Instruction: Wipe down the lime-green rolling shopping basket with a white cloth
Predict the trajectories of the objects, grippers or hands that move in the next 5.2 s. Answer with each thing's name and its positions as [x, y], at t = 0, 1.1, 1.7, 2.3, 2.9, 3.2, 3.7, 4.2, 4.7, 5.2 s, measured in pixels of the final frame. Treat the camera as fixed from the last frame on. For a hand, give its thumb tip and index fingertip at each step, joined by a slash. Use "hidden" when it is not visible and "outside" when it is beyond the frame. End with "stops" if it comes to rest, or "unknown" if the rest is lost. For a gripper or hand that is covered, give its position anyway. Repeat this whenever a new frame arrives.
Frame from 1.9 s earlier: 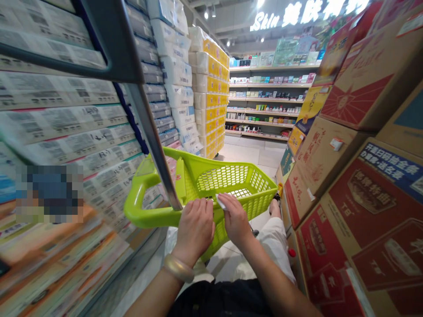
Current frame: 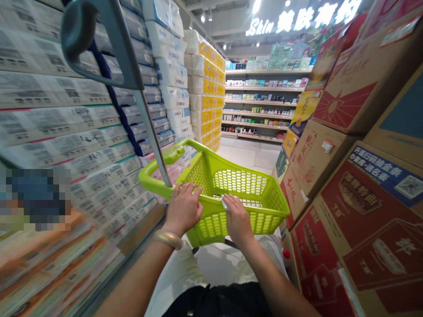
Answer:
lime-green rolling shopping basket: [215, 190] [217, 187] [215, 190] [207, 191] [204, 193] [204, 194] [205, 194] [203, 191] stops
white cloth: [225, 203] [229, 202] [224, 208] [213, 211] [220, 216] [236, 217] [239, 219] [243, 218] [228, 213] [241, 221]
left hand: [199, 202]/[204, 191] [211, 206]/[215, 193] [208, 213]/[214, 198] [203, 217]/[210, 204] [205, 223]/[212, 207] [208, 224]/[214, 207] [209, 224]/[214, 209] [203, 219]/[211, 206] [198, 220]/[208, 207] [193, 215]/[202, 205]
right hand: [230, 209]/[219, 197] [234, 208]/[225, 197] [230, 214]/[220, 201] [220, 218]/[209, 204] [227, 224]/[215, 210] [241, 225]/[231, 210] [245, 226]/[235, 212] [250, 226]/[239, 212] [235, 221]/[223, 208] [250, 228]/[236, 216]

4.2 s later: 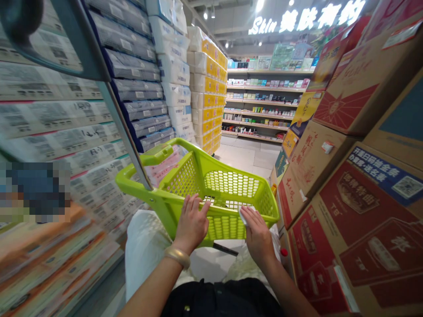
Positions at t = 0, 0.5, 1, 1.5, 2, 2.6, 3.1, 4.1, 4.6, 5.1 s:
white cloth: [243, 216] [228, 210] [241, 218] [231, 222] [228, 221] [241, 227] [233, 226] [247, 231] [260, 232] [264, 231]
left hand: [203, 216]/[211, 203] [198, 217]/[208, 204] [193, 212]/[202, 202] [208, 220]/[215, 204] [209, 220]/[216, 207] [212, 224]/[218, 209] [219, 228]/[224, 209] [225, 233]/[233, 212] stops
right hand: [249, 223]/[238, 209] [234, 218]/[223, 205] [249, 225]/[236, 213] [239, 228]/[225, 214] [237, 229]/[223, 214] [249, 235]/[237, 220] [239, 231]/[228, 218] [254, 241]/[244, 224] [264, 240]/[256, 223] [268, 240]/[260, 223]

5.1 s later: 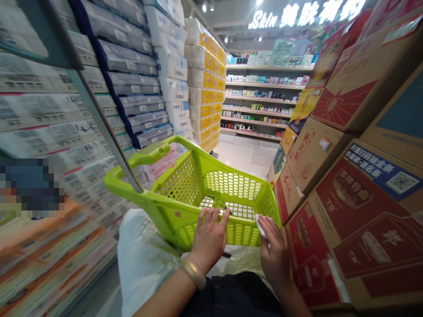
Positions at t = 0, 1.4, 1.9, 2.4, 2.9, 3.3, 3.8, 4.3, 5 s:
lime-green rolling shopping basket: [200, 190] [201, 190] [201, 189] [201, 188] [202, 188] [201, 187] [202, 188] [207, 185] [210, 181]
white cloth: [261, 226] [239, 222] [235, 220] [234, 220] [228, 221] [234, 222] [246, 226] [236, 222] [243, 225]
left hand: [222, 229]/[229, 210] [229, 213]/[225, 221] [227, 212]/[224, 220] [224, 211]/[222, 218] [223, 211]/[221, 218] [223, 212]/[221, 219] [224, 211]/[220, 219] [220, 207]/[216, 214] [206, 193]/[210, 192]
right hand: [264, 235]/[257, 219] [246, 229]/[235, 215] [241, 227]/[230, 213] [241, 227]/[228, 213] [237, 228]/[222, 213] [243, 230]/[229, 215] [253, 235]/[239, 221] [245, 229]/[230, 217] [249, 232]/[236, 221]

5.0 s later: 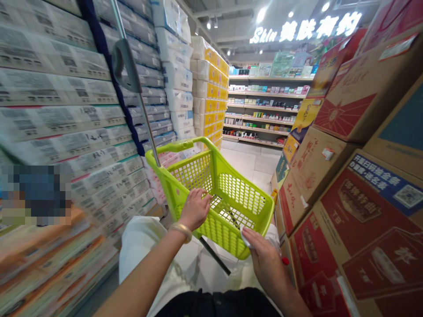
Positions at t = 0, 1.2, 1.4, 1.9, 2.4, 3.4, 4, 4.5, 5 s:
white cloth: [246, 237] [223, 235] [234, 227] [235, 227] [246, 223] [220, 242] [229, 236] [238, 232] [235, 234]
left hand: [209, 202]/[213, 200] [217, 244]/[225, 221] [221, 238]/[221, 225] [215, 240]/[215, 234] [218, 247]/[214, 244] [212, 245]/[209, 247] stops
right hand: [252, 244]/[239, 233] [230, 240]/[214, 229] [242, 232]/[228, 222] [241, 236]/[229, 223] [250, 232]/[240, 218] [231, 248]/[217, 236] [235, 245]/[223, 232] [242, 241]/[231, 228] [241, 244]/[229, 230]

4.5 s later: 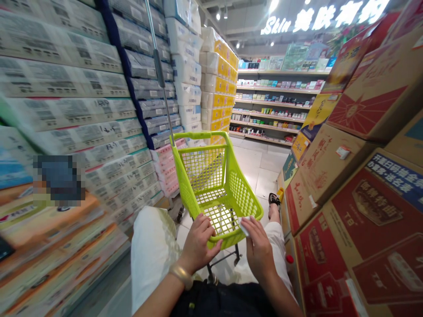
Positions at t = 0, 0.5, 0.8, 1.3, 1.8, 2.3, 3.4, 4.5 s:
white cloth: [245, 227] [241, 229] [237, 231] [250, 225] [238, 230] [220, 242] [248, 224] [242, 228]
right hand: [248, 236]/[237, 223] [247, 238]/[236, 224] [242, 241]/[230, 227] [253, 235]/[243, 220] [244, 241]/[232, 226] [234, 248]/[219, 237] [251, 235]/[241, 220] [248, 236]/[237, 223]

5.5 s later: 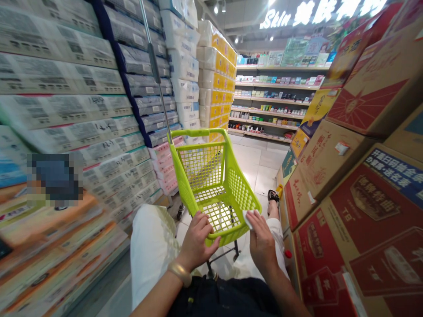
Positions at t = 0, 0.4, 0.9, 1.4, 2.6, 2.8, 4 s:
white cloth: [247, 219] [246, 220] [234, 226] [217, 239] [246, 220] [236, 224] [223, 233]
right hand: [252, 229]/[243, 214] [251, 229]/[241, 215] [241, 236]/[229, 222] [230, 244]/[215, 233] [252, 230]/[242, 216] [245, 233]/[234, 221] [235, 243]/[222, 231]

